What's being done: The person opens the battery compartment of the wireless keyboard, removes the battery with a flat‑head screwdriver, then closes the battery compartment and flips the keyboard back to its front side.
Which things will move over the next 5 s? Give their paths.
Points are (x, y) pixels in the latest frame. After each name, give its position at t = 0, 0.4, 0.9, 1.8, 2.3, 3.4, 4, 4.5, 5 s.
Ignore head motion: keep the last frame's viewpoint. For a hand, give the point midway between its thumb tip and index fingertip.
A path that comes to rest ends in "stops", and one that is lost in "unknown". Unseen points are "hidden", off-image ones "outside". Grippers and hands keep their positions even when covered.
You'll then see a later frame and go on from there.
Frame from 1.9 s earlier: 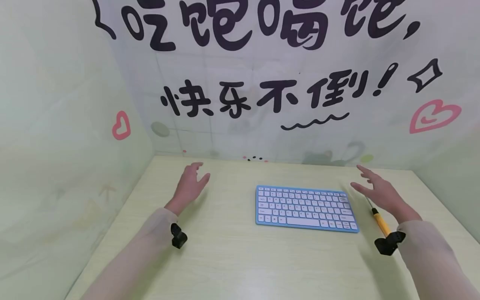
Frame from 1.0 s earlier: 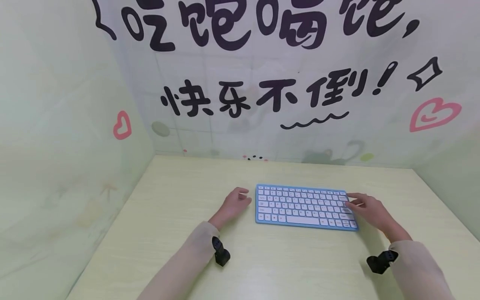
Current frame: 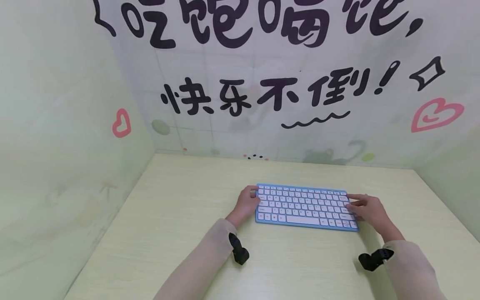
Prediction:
blue wireless keyboard: (305, 207) (304, 205) (301, 204) (302, 202) (300, 200) (296, 188) (293, 184) (294, 181) (296, 178)
left hand: (260, 193) (259, 194) (257, 192) (259, 182) (258, 177) (261, 161) (259, 157) (262, 156) (264, 156)
right hand: (350, 203) (349, 203) (347, 202) (347, 200) (342, 201) (332, 196) (317, 203) (308, 206) (312, 200)

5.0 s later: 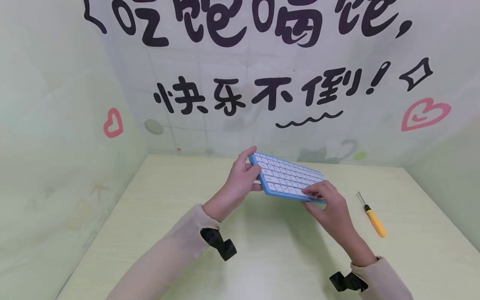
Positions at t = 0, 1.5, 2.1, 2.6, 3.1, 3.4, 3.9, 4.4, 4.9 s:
blue wireless keyboard: (290, 178) (296, 169) (309, 167) (314, 161) (321, 152) (324, 150) (324, 146) (325, 144) (330, 143)
small blue battery cover: hidden hidden hidden hidden (306, 117) (310, 115) (316, 111) (321, 107) (338, 102)
left hand: (259, 155) (279, 146) (293, 130) (297, 135) (290, 149) (285, 155) (276, 163) (266, 169) (267, 172)
right hand: (306, 198) (320, 190) (324, 189) (327, 184) (329, 177) (331, 175) (332, 171) (331, 169) (337, 165)

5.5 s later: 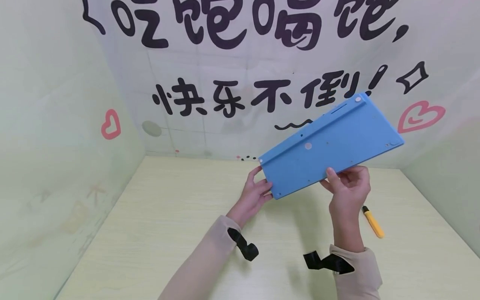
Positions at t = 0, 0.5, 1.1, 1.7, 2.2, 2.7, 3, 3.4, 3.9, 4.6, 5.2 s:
blue wireless keyboard: (329, 147) (327, 152) (319, 157) (309, 157) (303, 163) (302, 169) (305, 175) (308, 180) (308, 190) (300, 204) (297, 209)
small blue battery cover: (341, 108) (345, 113) (341, 122) (335, 124) (335, 134) (335, 144) (337, 153) (339, 163) (335, 173) (327, 189) (322, 192)
left hand: (268, 175) (265, 175) (260, 174) (250, 169) (247, 170) (247, 171) (252, 172) (260, 176) (260, 189) (255, 200) (251, 207)
right hand: (338, 165) (340, 167) (335, 169) (340, 172) (363, 166) (360, 169) (357, 175) (355, 185) (353, 194) (346, 210) (341, 212)

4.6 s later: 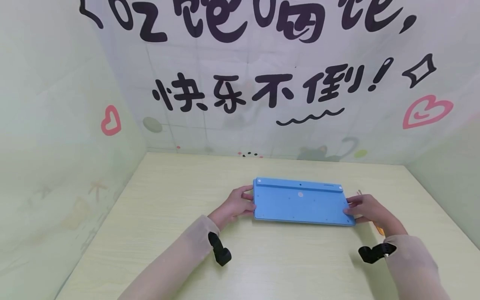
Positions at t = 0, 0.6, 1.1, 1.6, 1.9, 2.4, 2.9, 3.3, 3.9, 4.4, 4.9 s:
blue wireless keyboard: (301, 202) (298, 207) (297, 207) (309, 208) stops
left hand: (256, 197) (252, 204) (252, 205) (281, 193) (301, 193) (307, 191) (314, 193) (318, 196) (320, 194) stops

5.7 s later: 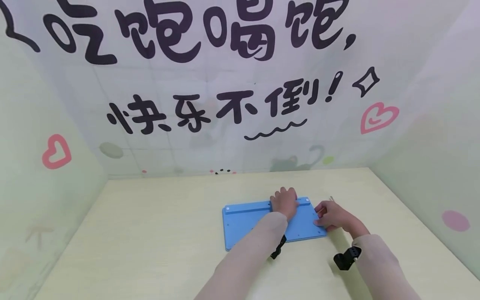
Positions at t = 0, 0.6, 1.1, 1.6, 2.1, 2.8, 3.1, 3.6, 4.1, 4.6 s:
small blue battery cover: (299, 200) (299, 200) (299, 200) (297, 199) (295, 198) (279, 192) (271, 194) stops
left hand: (300, 202) (295, 199) (296, 199) (298, 200) (297, 198) (276, 191) (268, 193) (263, 194) stops

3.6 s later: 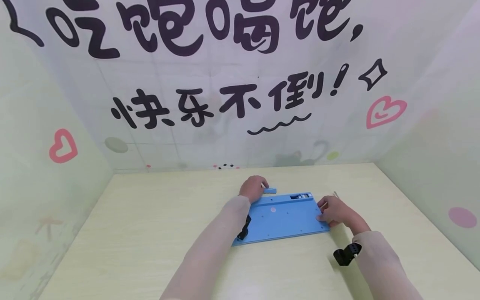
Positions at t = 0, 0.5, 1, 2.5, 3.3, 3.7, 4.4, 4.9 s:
left hand: (267, 189) (266, 190) (267, 191) (271, 201) stops
right hand: (320, 215) (320, 215) (320, 213) (320, 214) (327, 203) (339, 198) (351, 210) (349, 215)

